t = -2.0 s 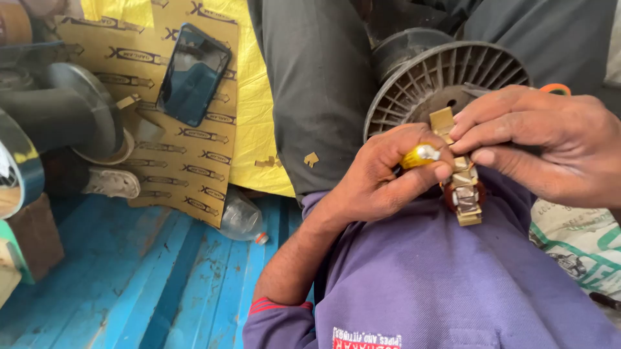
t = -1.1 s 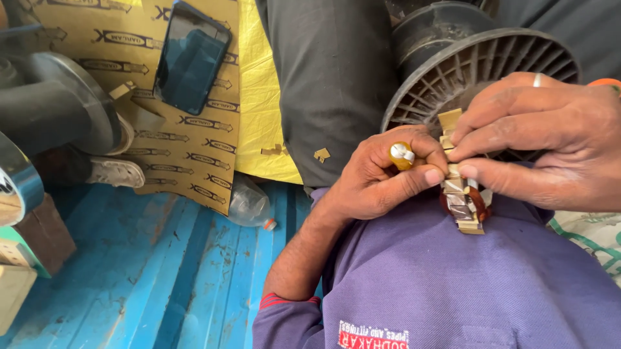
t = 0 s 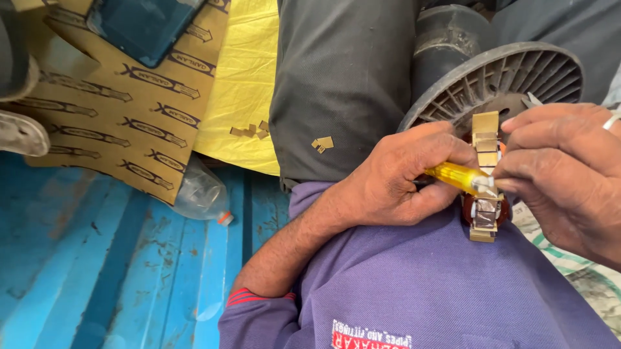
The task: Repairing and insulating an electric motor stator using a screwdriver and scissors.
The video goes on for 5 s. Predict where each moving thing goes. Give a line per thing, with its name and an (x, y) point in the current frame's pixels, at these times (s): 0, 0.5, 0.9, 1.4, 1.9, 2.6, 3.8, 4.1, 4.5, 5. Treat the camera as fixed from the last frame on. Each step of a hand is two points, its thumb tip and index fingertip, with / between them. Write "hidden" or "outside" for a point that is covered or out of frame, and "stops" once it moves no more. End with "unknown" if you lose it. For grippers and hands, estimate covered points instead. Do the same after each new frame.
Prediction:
copper-wound motor stator: (485, 180) (480, 177) (476, 175) (472, 178) (474, 177) (479, 175) (480, 171) (482, 170) (485, 172) (485, 175)
yellow tester screwdriver: (448, 174) (428, 190) (425, 191) (420, 194) (416, 197) (414, 193) (409, 187) (417, 204) (422, 203) (385, 168)
left hand: (449, 188)/(466, 166) (465, 192)/(463, 173) (461, 191)/(461, 175) (457, 193)/(454, 182) (451, 193)/(451, 185) (451, 183)/(458, 177) (457, 184)/(463, 168) (463, 186)/(475, 178) (466, 188)/(481, 181) (441, 189)/(460, 164)
right hand: (490, 176)/(497, 165) (485, 181)/(494, 170) (481, 185)/(490, 170) (496, 194)/(481, 174) (485, 192)/(480, 172) (498, 179)/(499, 169) (491, 169)/(513, 163) (495, 178)/(514, 164) (493, 180)/(507, 168) (497, 174)/(522, 167)

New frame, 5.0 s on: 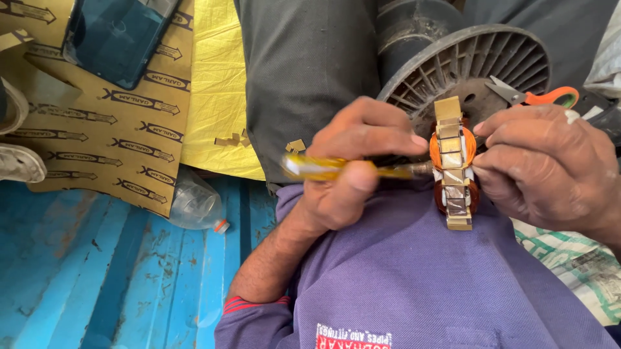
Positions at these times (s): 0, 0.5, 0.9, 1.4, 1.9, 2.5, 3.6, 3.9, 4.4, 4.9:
copper-wound motor stator: (453, 167) (460, 173) (480, 198) (471, 202) (475, 212) (501, 220) (495, 218) (499, 223) (493, 223) (488, 225)
yellow tester screwdriver: (344, 170) (389, 199) (405, 194) (404, 229) (388, 252) (377, 228) (507, 264) (483, 250) (487, 252) (481, 250)
left hand: (393, 185)/(417, 159) (428, 177)/(434, 166) (444, 186)/(436, 187) (443, 213)/(445, 199) (396, 261)/(414, 214) (359, 249)/(385, 200) (474, 278)/(531, 260) (450, 262)/(500, 242) (449, 262)/(509, 247) (452, 258)/(498, 237)
right hand: (464, 164)/(486, 156) (494, 148)/(504, 133) (493, 161)/(492, 117) (473, 260)/(493, 201) (462, 268)/(488, 211) (463, 249)/(537, 188) (509, 228)/(498, 206) (513, 238)/(506, 218) (509, 238)/(499, 214) (496, 235)/(492, 213)

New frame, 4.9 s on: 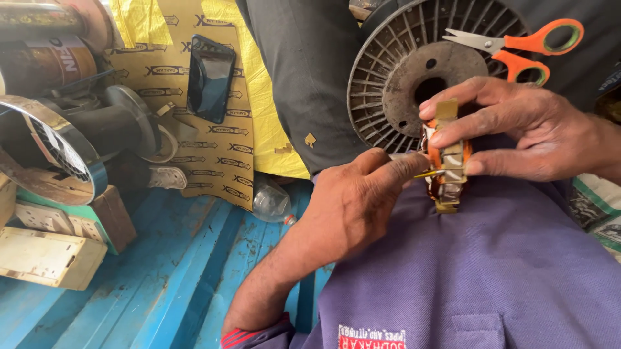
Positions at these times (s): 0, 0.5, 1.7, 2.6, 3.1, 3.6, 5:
copper-wound motor stator: (448, 159) (438, 160) stops
left hand: (399, 187)/(427, 159) (413, 190)/(405, 169) (406, 181)/(386, 183) (391, 199)/(386, 183) (406, 198)/(392, 195) (399, 201)/(408, 174) (393, 192)/(418, 152)
right hand: (468, 171)/(440, 144) (459, 173)/(428, 148) (452, 168)/(422, 152) (452, 169)/(422, 152) (455, 175)/(420, 156) (456, 172)/(421, 152) (454, 170)/(418, 151)

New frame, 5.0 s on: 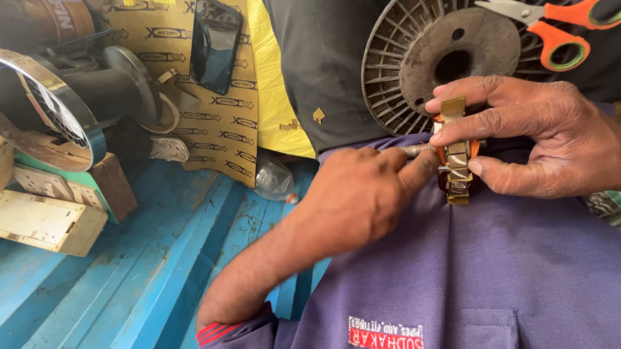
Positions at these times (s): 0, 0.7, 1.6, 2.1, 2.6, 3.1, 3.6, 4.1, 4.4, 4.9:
copper-wound motor stator: (456, 153) (464, 155) (458, 154) (457, 159) (456, 159) (465, 147) (470, 141) (473, 141) (472, 143) (471, 170)
yellow tester screwdriver: (441, 170) (434, 175) (387, 173) (447, 164) (441, 164) (337, 184) (348, 166) (388, 128) (392, 125) (436, 165)
left hand: (409, 184)/(440, 142) (407, 189)/(436, 148) (418, 172)/(434, 137) (432, 181)/(420, 169) (435, 175)/(430, 165) (347, 143)/(368, 127) (410, 148)/(411, 108) (444, 130)/(437, 114) (445, 132)/(443, 116) (454, 163)/(473, 143)
right hand: (478, 163)/(441, 141) (485, 159)/(456, 134) (479, 164)/(451, 133) (479, 158)/(445, 133) (478, 154)/(445, 136) (506, 147)/(472, 128) (512, 145)/(486, 67) (510, 147)/(481, 80) (504, 148)/(474, 86) (491, 155)/(468, 87)

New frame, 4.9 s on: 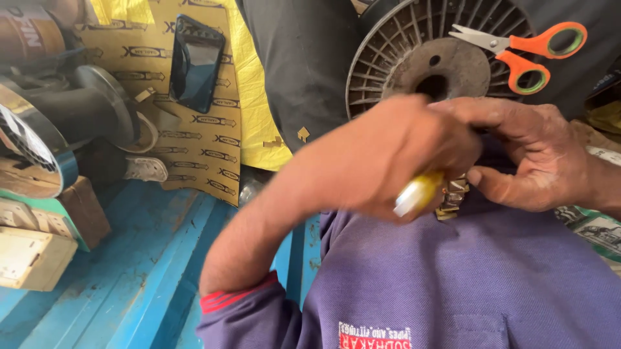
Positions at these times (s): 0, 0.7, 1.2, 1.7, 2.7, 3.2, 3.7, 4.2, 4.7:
copper-wound motor stator: (454, 189) (443, 166) (446, 170) (451, 171) (447, 163) (450, 164) (448, 171) (448, 169) (442, 170)
yellow tester screwdriver: (424, 188) (402, 213) (405, 212) (396, 181) (424, 188) (433, 186) (436, 187) (438, 189) (416, 194)
left hand: (441, 185)/(456, 167) (413, 192)/(438, 163) (434, 204)/(434, 170) (426, 230)/(422, 161) (390, 211)/(419, 175) (407, 203)/(425, 172) (417, 202)/(419, 183) (430, 199)/(427, 185) (410, 207)/(409, 192)
right hand: (470, 174)/(446, 115) (469, 165)/(445, 121) (472, 177)/(441, 122) (476, 196)/(444, 130) (475, 185)/(446, 133) (476, 185)/(447, 128) (468, 190)/(441, 138) (473, 188)/(438, 140) (464, 191)/(434, 139)

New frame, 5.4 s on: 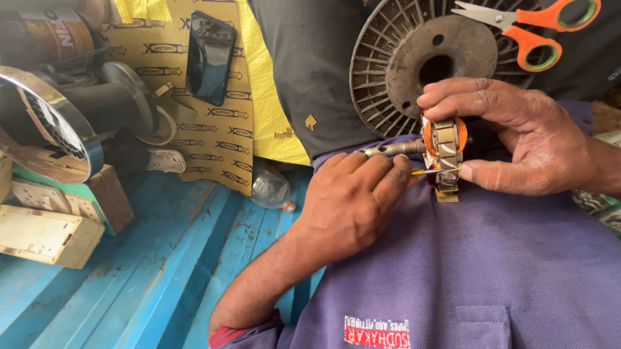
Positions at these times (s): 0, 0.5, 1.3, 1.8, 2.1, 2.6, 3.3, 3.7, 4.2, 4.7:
copper-wound motor stator: (444, 149) (446, 150) (448, 153) (442, 150) (445, 150) (437, 137) (436, 107) (438, 97) (424, 102) (404, 116)
yellow tester screwdriver: (416, 174) (416, 176) (336, 183) (393, 172) (395, 169) (383, 129) (378, 117) (369, 119) (360, 110) (343, 115)
left hand: (408, 188)/(406, 162) (407, 187)/(409, 159) (420, 191)/(417, 165) (429, 192)/(418, 149) (439, 184)/(442, 152) (418, 133)/(430, 120) (415, 124)/(425, 96) (404, 120)/(425, 88) (399, 120)/(414, 83) (382, 113)/(401, 90)
right hand: (468, 171)/(435, 118) (469, 175)/(438, 120) (469, 174)/(436, 122) (462, 173)/(433, 121) (468, 168)/(440, 112) (445, 213)/(417, 91) (463, 133)/(430, 66) (471, 112)/(430, 49) (450, 117)/(427, 51) (423, 135)/(376, 72)

